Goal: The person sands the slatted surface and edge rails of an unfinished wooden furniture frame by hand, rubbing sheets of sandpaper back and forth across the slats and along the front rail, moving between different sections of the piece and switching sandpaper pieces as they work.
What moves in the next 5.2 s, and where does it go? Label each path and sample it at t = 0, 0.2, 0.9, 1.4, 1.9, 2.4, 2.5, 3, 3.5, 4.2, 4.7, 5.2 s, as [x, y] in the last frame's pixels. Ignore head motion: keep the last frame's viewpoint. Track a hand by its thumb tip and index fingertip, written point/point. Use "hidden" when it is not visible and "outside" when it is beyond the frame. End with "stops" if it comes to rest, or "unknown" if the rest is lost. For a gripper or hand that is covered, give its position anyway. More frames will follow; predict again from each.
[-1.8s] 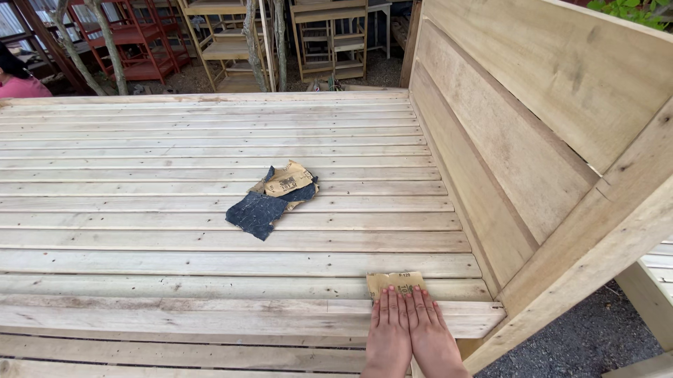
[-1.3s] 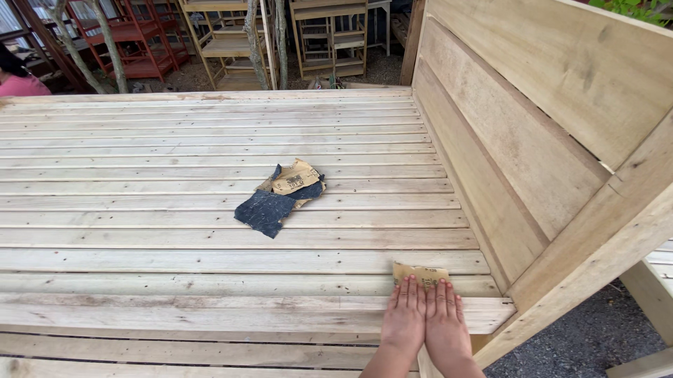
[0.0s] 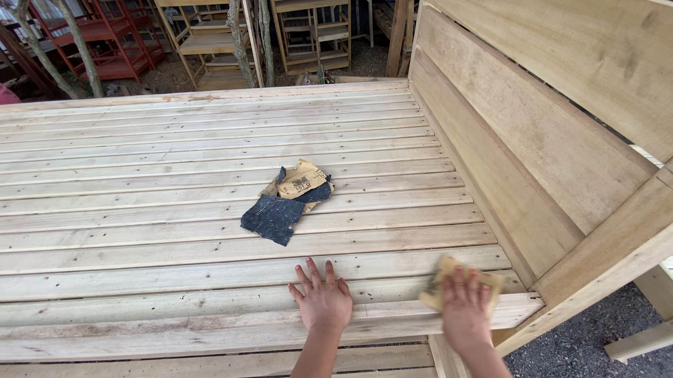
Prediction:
tan-backed sandpaper sheet with dark grit: [463, 287] [378, 292] [427, 295] [383, 298] [382, 296] [417, 288] [380, 294] [411, 286] [470, 283] [401, 291] [452, 297] [410, 299]
right hand: [464, 313]/[444, 273] [372, 324]/[353, 287] [441, 325]/[411, 286] [395, 325]/[369, 289] [382, 320]/[363, 285] [429, 315]/[410, 277] [396, 318]/[377, 282] [423, 314]/[392, 278] [479, 312]/[442, 269] [419, 320]/[373, 285] [462, 327]/[430, 285] [403, 324]/[391, 288]

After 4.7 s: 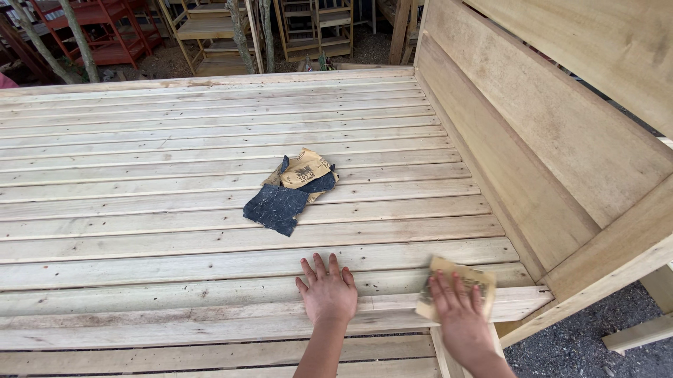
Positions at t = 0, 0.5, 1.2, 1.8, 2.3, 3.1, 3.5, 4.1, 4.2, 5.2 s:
tan-backed sandpaper sheet with dark grit: [457, 290] [414, 291] [395, 291] [389, 294] [412, 289] [462, 293] [412, 284] [383, 252] [409, 246] [367, 251]
left hand: [344, 270]/[329, 255] [343, 271]/[328, 257] [343, 272]/[326, 256] [342, 272]/[326, 255] [344, 273]/[329, 257] [349, 283]/[334, 260] [345, 284]/[331, 261] [342, 254]/[328, 239] [334, 254]/[320, 239] [330, 243]/[320, 227]
right hand: [467, 320]/[434, 277] [407, 316]/[395, 280] [391, 322]/[366, 283] [386, 318]/[371, 281] [412, 315]/[397, 276] [457, 316]/[448, 274] [424, 308]/[396, 274] [359, 272]/[360, 248] [386, 258]/[390, 236] [341, 265]/[353, 242]

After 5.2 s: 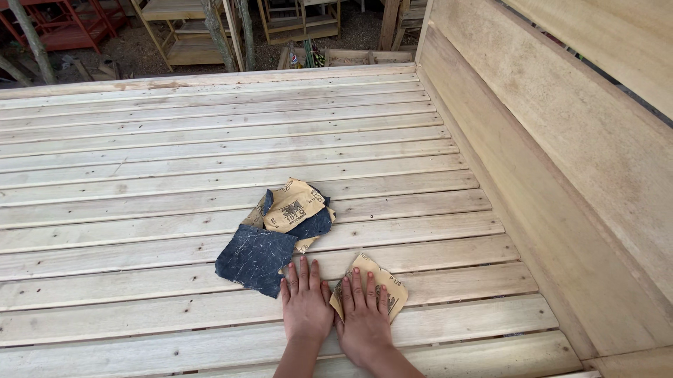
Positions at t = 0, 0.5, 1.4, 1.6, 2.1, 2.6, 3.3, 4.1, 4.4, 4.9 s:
tan-backed sandpaper sheet with dark grit: [369, 290] [401, 271] [475, 255] [457, 254] [508, 268] [495, 283] [547, 308] [415, 279] [411, 277] [446, 332]
left hand: [326, 283]/[313, 260] [324, 283]/[310, 261] [324, 281]/[309, 261] [325, 281]/[313, 262] [324, 279]/[313, 262] [328, 282]/[321, 263] [526, 373]/[534, 346] [372, 327]/[348, 276] [404, 290]/[405, 276] outside/[482, 362]
right hand: [340, 310]/[352, 278] [366, 277]/[383, 253] [442, 251]/[463, 232] [420, 251]/[443, 233] [469, 258]/[492, 242] [459, 282]/[483, 262] [552, 321]/[548, 315] [437, 284]/[426, 279] [465, 299]/[458, 293] [520, 351]/[544, 339]

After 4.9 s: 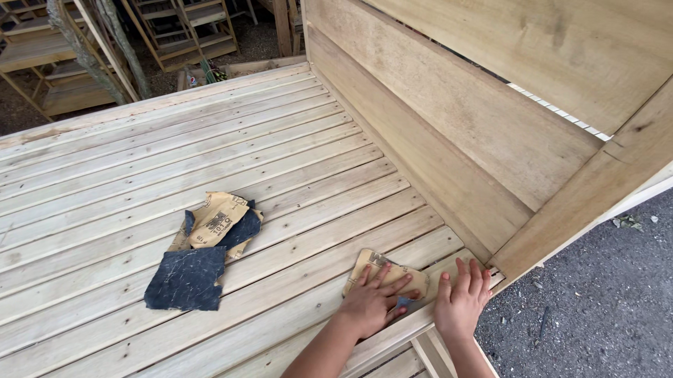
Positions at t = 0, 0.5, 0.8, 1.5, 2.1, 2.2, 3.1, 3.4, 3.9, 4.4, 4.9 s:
tan-backed sandpaper sheet with dark grit: [385, 281] [338, 306] [428, 281] [453, 282] [445, 282] [434, 287] [389, 310] [450, 283] [437, 291] [410, 302] [377, 321]
left hand: [407, 311]/[418, 295] [358, 340]/[369, 326] [446, 317]/[460, 303] [466, 309]/[487, 295] [467, 308]/[483, 288] [455, 313]/[473, 296] [402, 347]/[424, 336] [465, 309]/[488, 294] [461, 320]/[478, 306] [426, 336]/[445, 330] [401, 352]/[417, 326]
right hand: [444, 276]/[458, 260] [452, 279]/[466, 265] [473, 296]/[499, 288] [479, 312]/[508, 310] [479, 317]/[505, 316] [479, 315]/[505, 314] [479, 319]/[503, 318] stops

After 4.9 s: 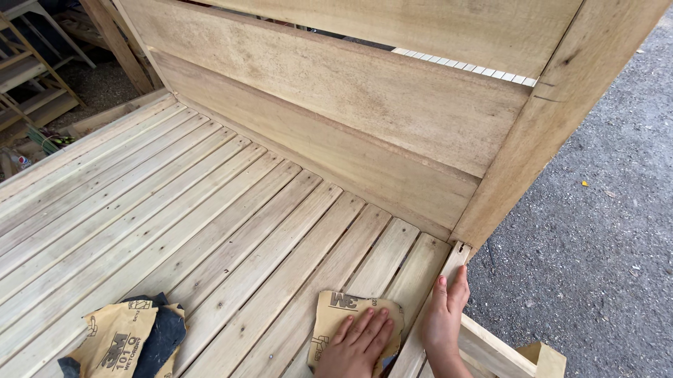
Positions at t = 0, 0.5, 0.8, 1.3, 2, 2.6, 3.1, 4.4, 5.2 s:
tan-backed sandpaper sheet with dark grit: [355, 331] [369, 299] [380, 279] [344, 336] [368, 314] [356, 325] [378, 287] [371, 304] [383, 261]
left hand: [390, 349]/[394, 315] [406, 311]/[399, 279] [414, 286]/[411, 260] [381, 340]/[381, 304] [400, 336]/[403, 305] [385, 353]/[397, 323] [408, 314]/[421, 288] [399, 324]/[402, 296] [417, 269]/[414, 237]

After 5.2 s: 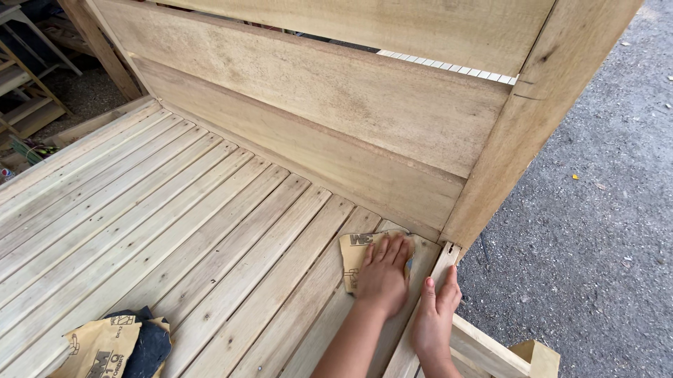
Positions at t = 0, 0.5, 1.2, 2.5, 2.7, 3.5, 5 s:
tan-backed sandpaper sheet with dark grit: [375, 262] [381, 261] [394, 265] [365, 298] [365, 298] [393, 265] [373, 326]
left hand: [410, 269]/[406, 237] [416, 267]/[412, 241] [418, 272]/[436, 255] [391, 325]/[409, 300] [391, 326]/[406, 299] [424, 275]/[427, 258] [406, 331]/[407, 301]

